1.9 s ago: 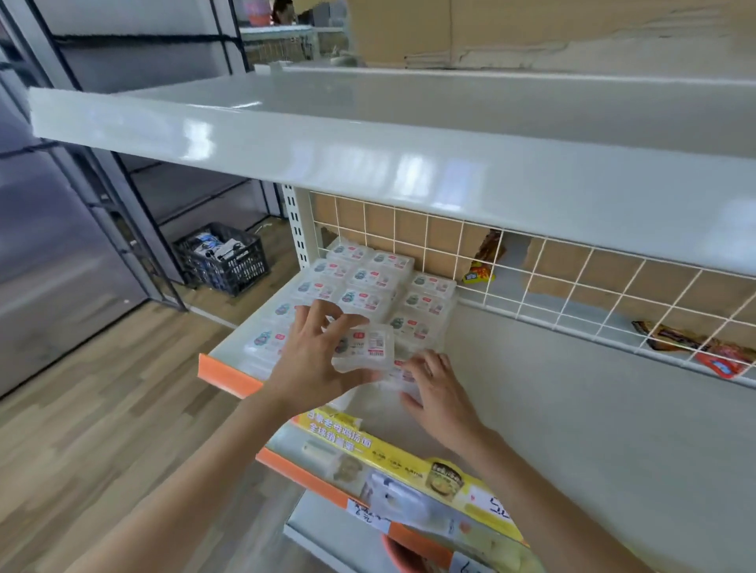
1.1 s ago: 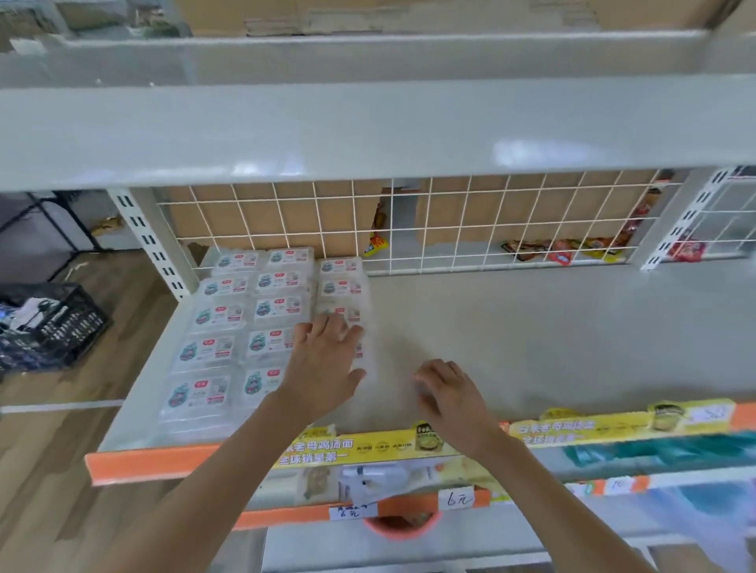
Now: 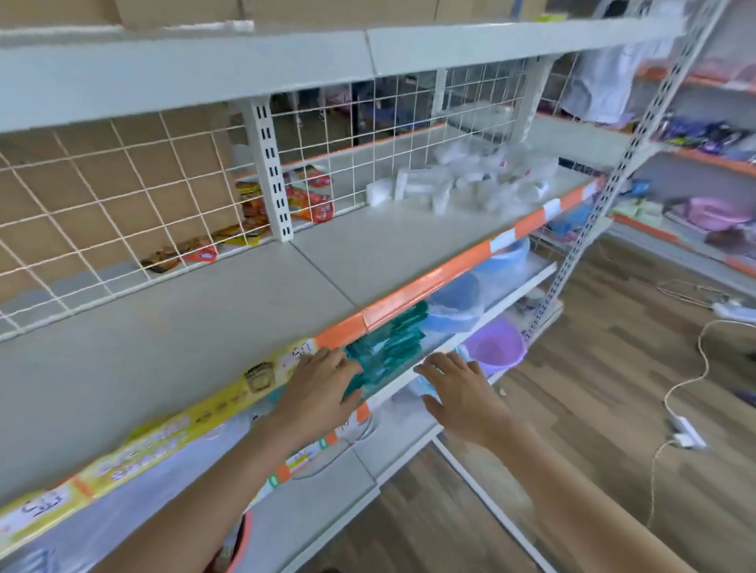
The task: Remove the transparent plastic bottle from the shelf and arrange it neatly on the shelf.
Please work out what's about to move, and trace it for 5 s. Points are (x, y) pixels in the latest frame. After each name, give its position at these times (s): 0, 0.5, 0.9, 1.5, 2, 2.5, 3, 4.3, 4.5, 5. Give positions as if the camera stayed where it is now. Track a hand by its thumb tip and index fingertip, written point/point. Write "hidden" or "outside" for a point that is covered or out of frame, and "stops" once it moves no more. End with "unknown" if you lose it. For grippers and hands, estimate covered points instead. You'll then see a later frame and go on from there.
clear plastic box with label: hidden hidden hidden hidden (444, 233) (356, 337) (206, 533) (13, 434) (30, 439) (16, 444)
clear plastic box with label: hidden (493, 194) (493, 194) (496, 190) (460, 225) (376, 294) (242, 458) (115, 363) (109, 369) (98, 372)
left hand: (357, 394)/(349, 387) (446, 296)/(440, 295) (467, 242)/(461, 244) (467, 219)/(460, 215) (464, 228)/(439, 216) (374, 333)/(358, 319) (230, 522)/(189, 514) (4, 435)/outside (39, 444)/(9, 416) outside
right hand: (432, 418)/(424, 389) (491, 309)/(488, 286) (506, 237)/(506, 222) (489, 196)/(500, 184) (462, 233)/(445, 212) (385, 294)/(360, 283) (255, 456)/(209, 453) (107, 368)/(117, 350) (109, 365)/(124, 351) (18, 439)/(27, 400)

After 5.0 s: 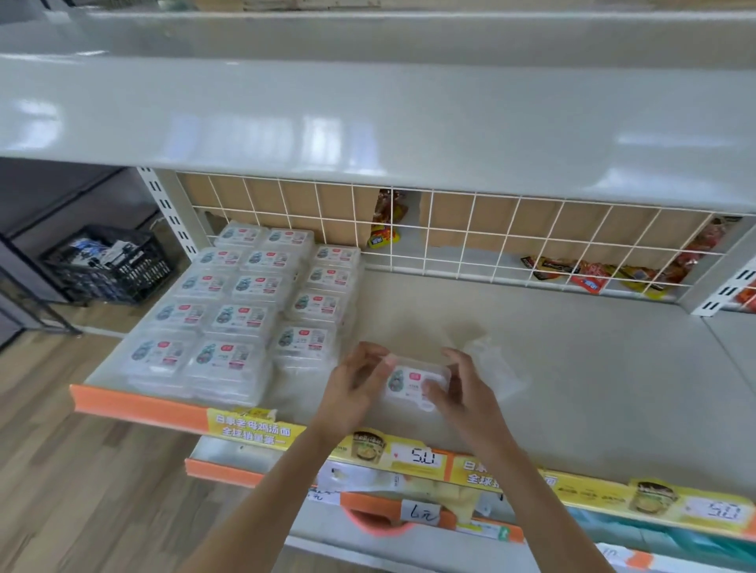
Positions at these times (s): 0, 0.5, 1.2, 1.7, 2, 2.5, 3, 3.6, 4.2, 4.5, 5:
clear plastic box with label: (413, 382) (414, 389) (292, 388) (292, 388) (292, 388) (292, 388) hidden hidden hidden hidden hidden
clear plastic box with label: (494, 366) (494, 366) (494, 366) (417, 380) (424, 388) (393, 379) (289, 377) stops
left hand: (398, 359)/(390, 361) (382, 408)/(408, 371) (348, 382)/(372, 371) (400, 403)/(402, 357) (403, 407)/(406, 362) (344, 374)/(375, 352) (258, 349)/(279, 343) (464, 439)/(472, 432) outside outside outside
right hand: (422, 383)/(434, 351) (413, 409)/(410, 372) (397, 384)/(392, 373) (427, 380)/(431, 363) (440, 377)/(441, 367) (388, 406)/(390, 361) (287, 404)/(287, 372) (546, 503)/(533, 475) outside outside outside

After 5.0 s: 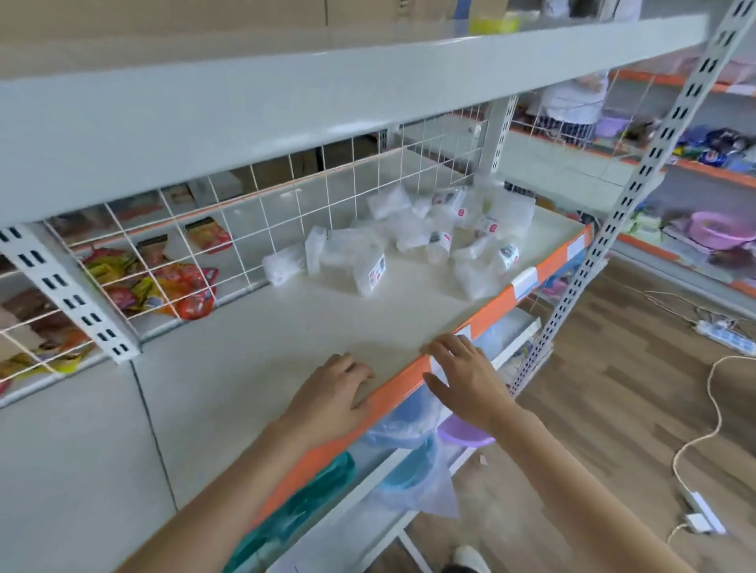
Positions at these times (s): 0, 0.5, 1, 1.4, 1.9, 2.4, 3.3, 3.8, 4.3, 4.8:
clear plastic box with label: (410, 233) (410, 233) (408, 222) (416, 285) (287, 480) outside hidden outside outside outside
clear plastic box with label: (476, 279) (475, 273) (474, 268) (456, 283) (341, 408) outside outside outside outside outside
left hand: (373, 395)/(370, 382) (404, 296)/(400, 286) (433, 226)/(390, 216) (435, 300)/(395, 277) (318, 486)/(259, 471) outside unknown
right hand: (429, 385)/(424, 357) (441, 277)/(440, 258) (460, 283)/(455, 261) (458, 299)/(443, 285) (357, 438)/(319, 393) outside outside outside outside outside

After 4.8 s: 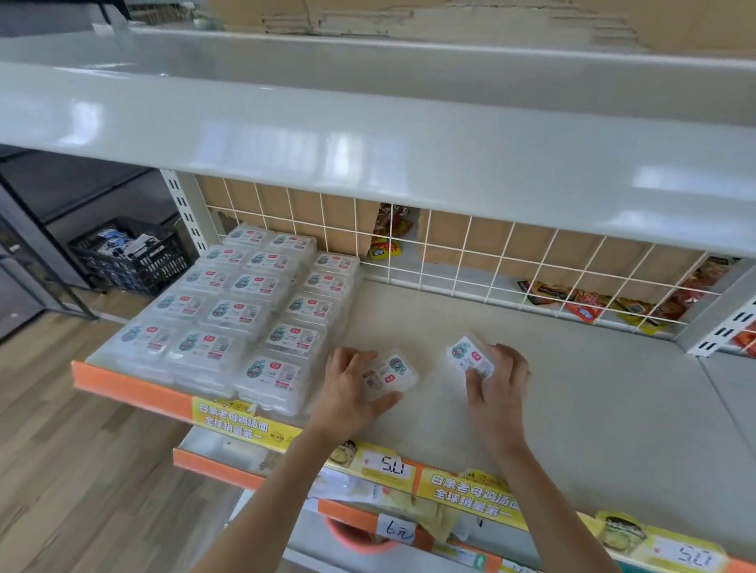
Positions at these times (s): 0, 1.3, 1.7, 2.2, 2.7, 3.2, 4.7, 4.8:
clear plastic box with label: (387, 376) (317, 302) (333, 259) (334, 252) stops
clear plastic box with label: (470, 358) (474, 367) (474, 367) (439, 372) (367, 324) (318, 277) hidden hidden
left hand: (397, 391)/(374, 350) (323, 324)/(327, 289) (344, 282)/(338, 249) (405, 366)/(416, 337) (366, 341)/(378, 299) (314, 303)/(342, 271) outside outside
right hand: (473, 374)/(488, 349) (335, 311)/(326, 282) (411, 347)/(405, 329) (444, 395)/(455, 358) (407, 403)/(398, 394) (394, 397)/(388, 391) outside outside

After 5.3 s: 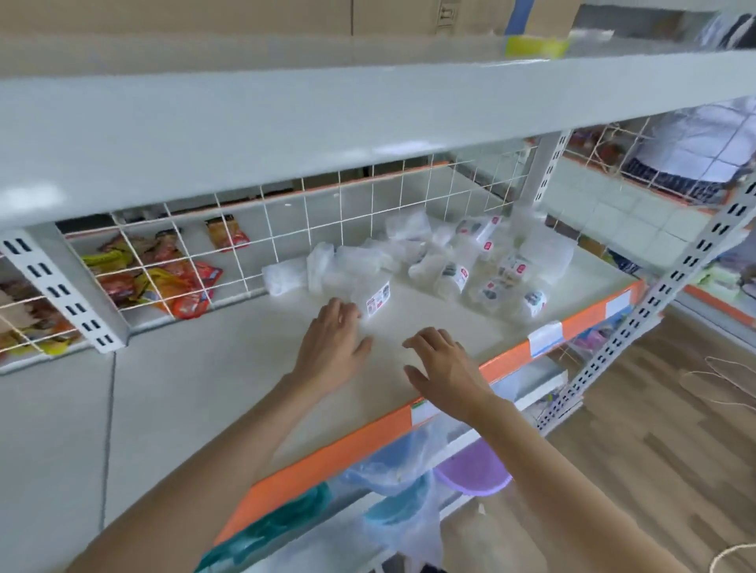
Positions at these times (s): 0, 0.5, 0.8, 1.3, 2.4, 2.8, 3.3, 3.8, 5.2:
clear plastic box with label: (373, 297) (364, 312) (339, 355) (200, 487) hidden outside outside outside outside
clear plastic box with label: (358, 265) (358, 265) (335, 276) (255, 416) outside outside outside outside outside
left hand: (363, 347)/(352, 327) (362, 317)/(349, 295) (332, 361)/(320, 335) (191, 510)/(167, 481) unknown
right hand: (407, 363)/(404, 338) (393, 288)/(386, 270) (351, 291)/(355, 271) (293, 430)/(265, 389) outside outside outside outside outside

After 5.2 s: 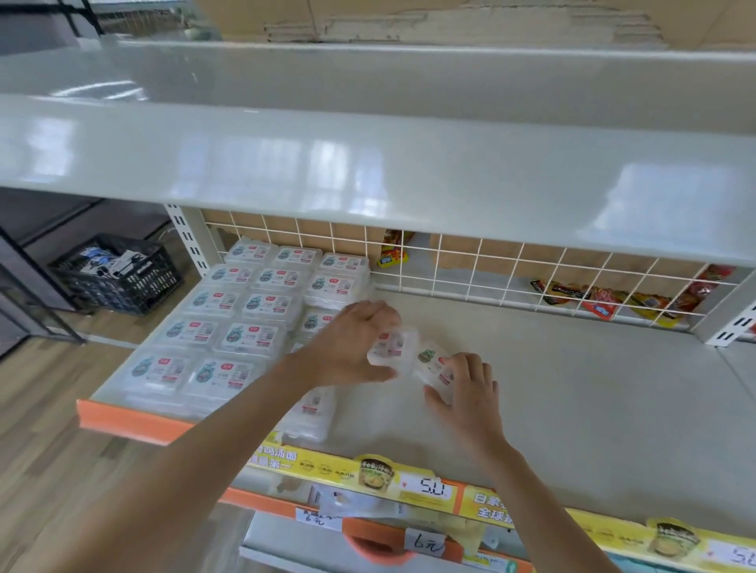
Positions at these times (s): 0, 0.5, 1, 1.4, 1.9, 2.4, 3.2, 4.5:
clear plastic box with label: (391, 347) (323, 317) (319, 314) (319, 314) hidden hidden hidden hidden
clear plastic box with label: (436, 369) (388, 361) (302, 349) (300, 349) hidden hidden hidden hidden
left hand: (395, 371)/(398, 325) (308, 329)/(317, 301) (249, 334)/(279, 325) (378, 371)/(388, 369) outside/(730, 561) outside outside outside
right hand: (428, 388)/(445, 366) (389, 384)/(399, 356) (311, 367)/(318, 342) (435, 422)/(430, 408) outside outside outside outside

